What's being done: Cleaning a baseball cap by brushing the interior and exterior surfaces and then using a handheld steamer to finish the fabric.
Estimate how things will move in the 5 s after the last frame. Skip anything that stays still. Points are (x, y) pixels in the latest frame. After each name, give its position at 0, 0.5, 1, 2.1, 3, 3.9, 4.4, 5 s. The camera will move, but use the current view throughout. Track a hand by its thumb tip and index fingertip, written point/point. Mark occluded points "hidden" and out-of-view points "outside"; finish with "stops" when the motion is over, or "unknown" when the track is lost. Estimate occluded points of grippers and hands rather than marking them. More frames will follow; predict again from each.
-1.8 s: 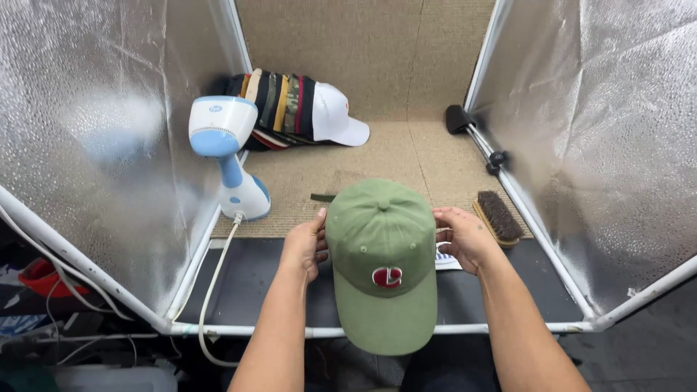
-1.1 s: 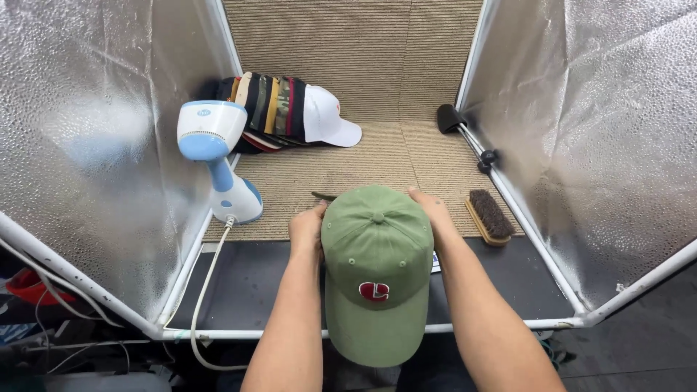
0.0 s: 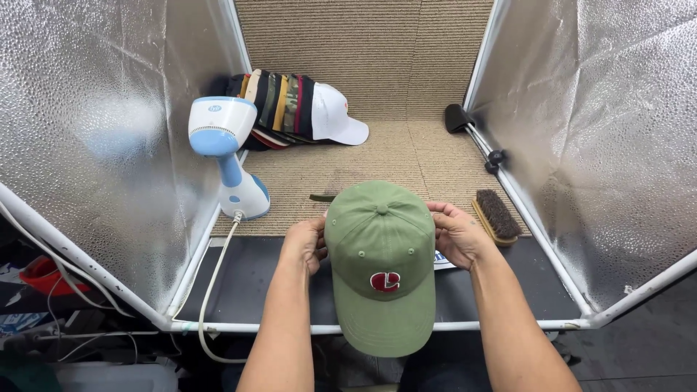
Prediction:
wooden bristle brush: (497, 217) (497, 217) (497, 217) (497, 217) (497, 217) (487, 209) (411, 219) (375, 189)
left hand: (333, 217)/(331, 222) (335, 223)/(336, 222) (333, 223)/(333, 223) (322, 227)/(319, 231) (372, 328)/(372, 325) (376, 332)/(373, 326) (372, 326)/(361, 314) (375, 329)/(365, 318)
right hand: (424, 217)/(425, 206) (419, 214)/(419, 207) (408, 205)/(407, 202) (389, 189)/(384, 195) (418, 211)/(430, 214) (472, 205)/(489, 173) (431, 241)/(446, 223) (389, 200)/(377, 183)

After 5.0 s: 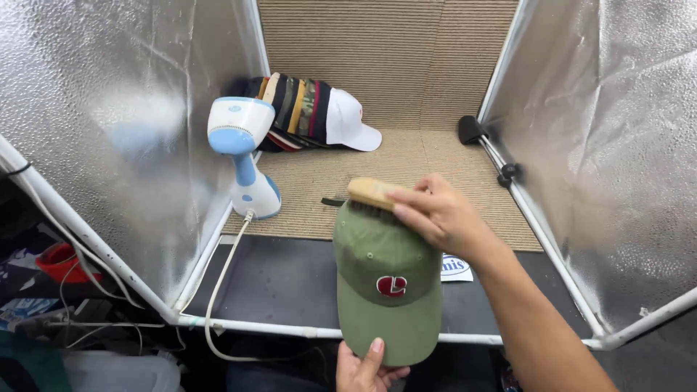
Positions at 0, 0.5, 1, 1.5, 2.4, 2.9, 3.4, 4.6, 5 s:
wooden bristle brush: (387, 199) (393, 209) (450, 235) (391, 198) (410, 194) (393, 215) (379, 210) (332, 210) (330, 237)
left hand: (377, 340)/(368, 328) (376, 342)/(364, 330) (373, 335)/(364, 320) (371, 338)/(362, 325) (372, 337)/(363, 322) (366, 343)/(359, 374) (409, 210)/(369, 179) (335, 206)/(324, 190) (331, 237)/(319, 218)
right hand: (400, 210)/(388, 193) (408, 224)/(401, 200) (471, 235)/(458, 221) (401, 197)/(391, 185) (424, 186)/(411, 186) (389, 250)/(413, 204) (369, 256)/(395, 231) (372, 266)/(418, 231) (370, 269)/(416, 231)

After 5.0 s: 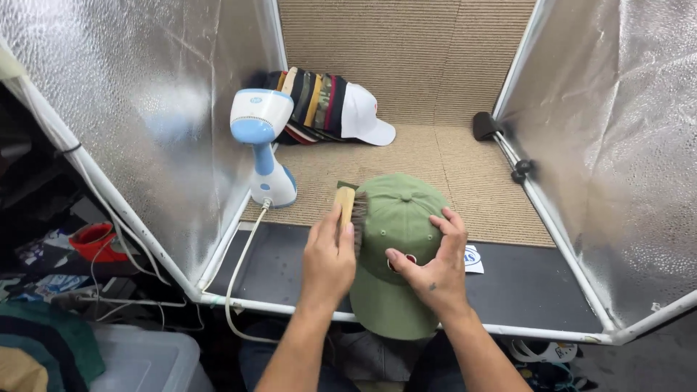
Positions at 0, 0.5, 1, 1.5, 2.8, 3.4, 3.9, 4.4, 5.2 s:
wooden bristle brush: (350, 221) (404, 179) hidden hidden (342, 230) (380, 231) (391, 166) (420, 193) (463, 232)
left hand: (349, 223)/(338, 205) (403, 196)/(416, 184) (362, 184)/(350, 195) (396, 173)/(376, 178) (345, 252)/(333, 231) (377, 295)/(347, 280) (372, 296)/(357, 287) (372, 294)/(360, 284) (373, 299)/(358, 289)
right hand: (386, 255)/(433, 220) (382, 258)/(400, 231) (387, 258)/(399, 233) (389, 257)/(402, 232) (426, 207)/(440, 176) (385, 256)/(370, 236) (391, 177)/(381, 163) (432, 196)/(428, 194) (466, 242)/(469, 222)

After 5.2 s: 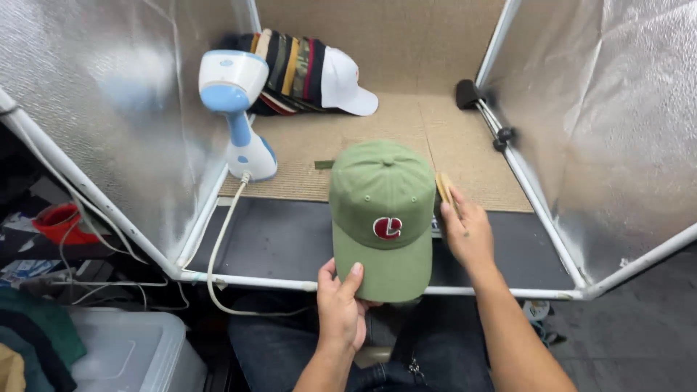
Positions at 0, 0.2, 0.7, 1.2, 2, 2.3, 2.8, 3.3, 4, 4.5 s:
wooden bristle brush: (444, 196) (419, 221) (413, 259) (465, 242) (389, 179) (386, 215) (412, 242) (447, 227) (446, 223) (445, 207)
left hand: (357, 266)/(342, 257) (350, 264)/(355, 258) (340, 268)/(343, 269) (357, 271)/(365, 259) (363, 272)/(370, 260) (360, 274)/(368, 262) (355, 276)/(365, 263) (355, 278)/(365, 267) (360, 276)/(368, 268) (361, 275)/(367, 268)
right hand: (447, 206)/(450, 187) (423, 251)/(427, 225) (420, 286)/(414, 257) (466, 260)/(472, 225) (392, 197)/(399, 163) (388, 241)/(388, 194) (419, 256)/(417, 225) (453, 245)/(452, 211) (439, 194)/(449, 223) (454, 211)/(460, 190)

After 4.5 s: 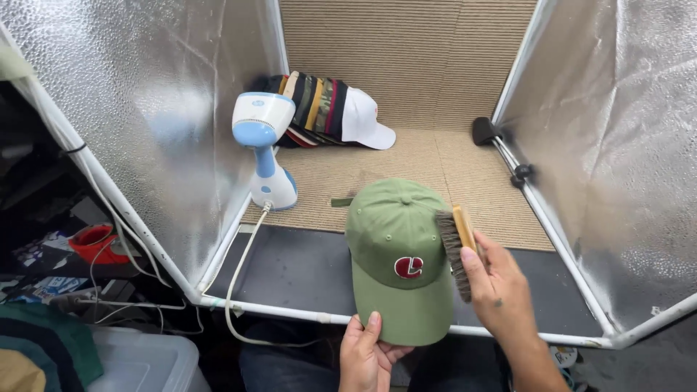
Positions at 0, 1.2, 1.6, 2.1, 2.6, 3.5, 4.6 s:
wooden bristle brush: (460, 248) (402, 212) (391, 191) (407, 166) (406, 178) (345, 226) (419, 197)
left hand: (374, 313)/(381, 307) (382, 269)/(354, 237) (392, 220)/(393, 183) (406, 176)/(412, 164) (401, 192)/(407, 176) (345, 241)/(334, 222) (416, 214)/(417, 203)
right hand: (468, 253)/(474, 231) (379, 235)/(415, 206) (397, 259)/(407, 228) (395, 259)/(408, 229) (397, 251)/(415, 224) (407, 220)/(420, 199) (424, 223)/(440, 212)

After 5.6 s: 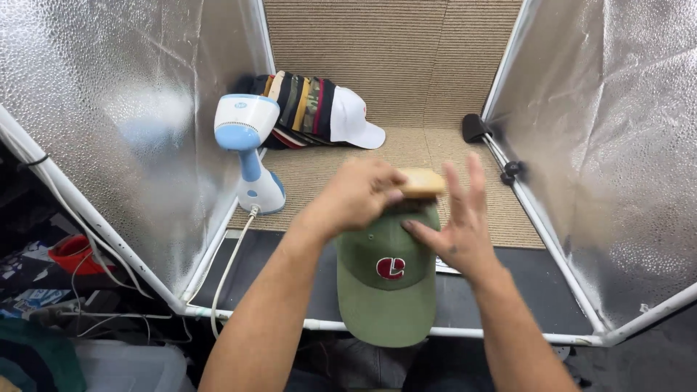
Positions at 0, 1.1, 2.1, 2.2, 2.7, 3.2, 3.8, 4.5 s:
green baseball cap: (387, 260) (390, 256) (392, 257) (390, 256) (390, 254) (391, 254) (393, 257) (392, 199)
wooden bristle brush: (408, 186) (447, 250) (369, 319) (427, 299) (446, 272) (426, 214) (500, 225) (500, 225)
left hand: (400, 194)/(405, 184) (385, 194)/(375, 191) (379, 196)/(381, 180) (379, 197)/(381, 181) (380, 194)/(382, 179) (378, 196)/(382, 180) (358, 187)/(354, 181) (351, 151)/(347, 156)
right hand: (403, 219)/(450, 162) (434, 223)/(433, 218) (372, 342)/(363, 319) (440, 321)/(431, 295) (453, 288)/(449, 261) (436, 235)/(444, 218) (520, 225)/(525, 228) (427, 149)/(418, 154)

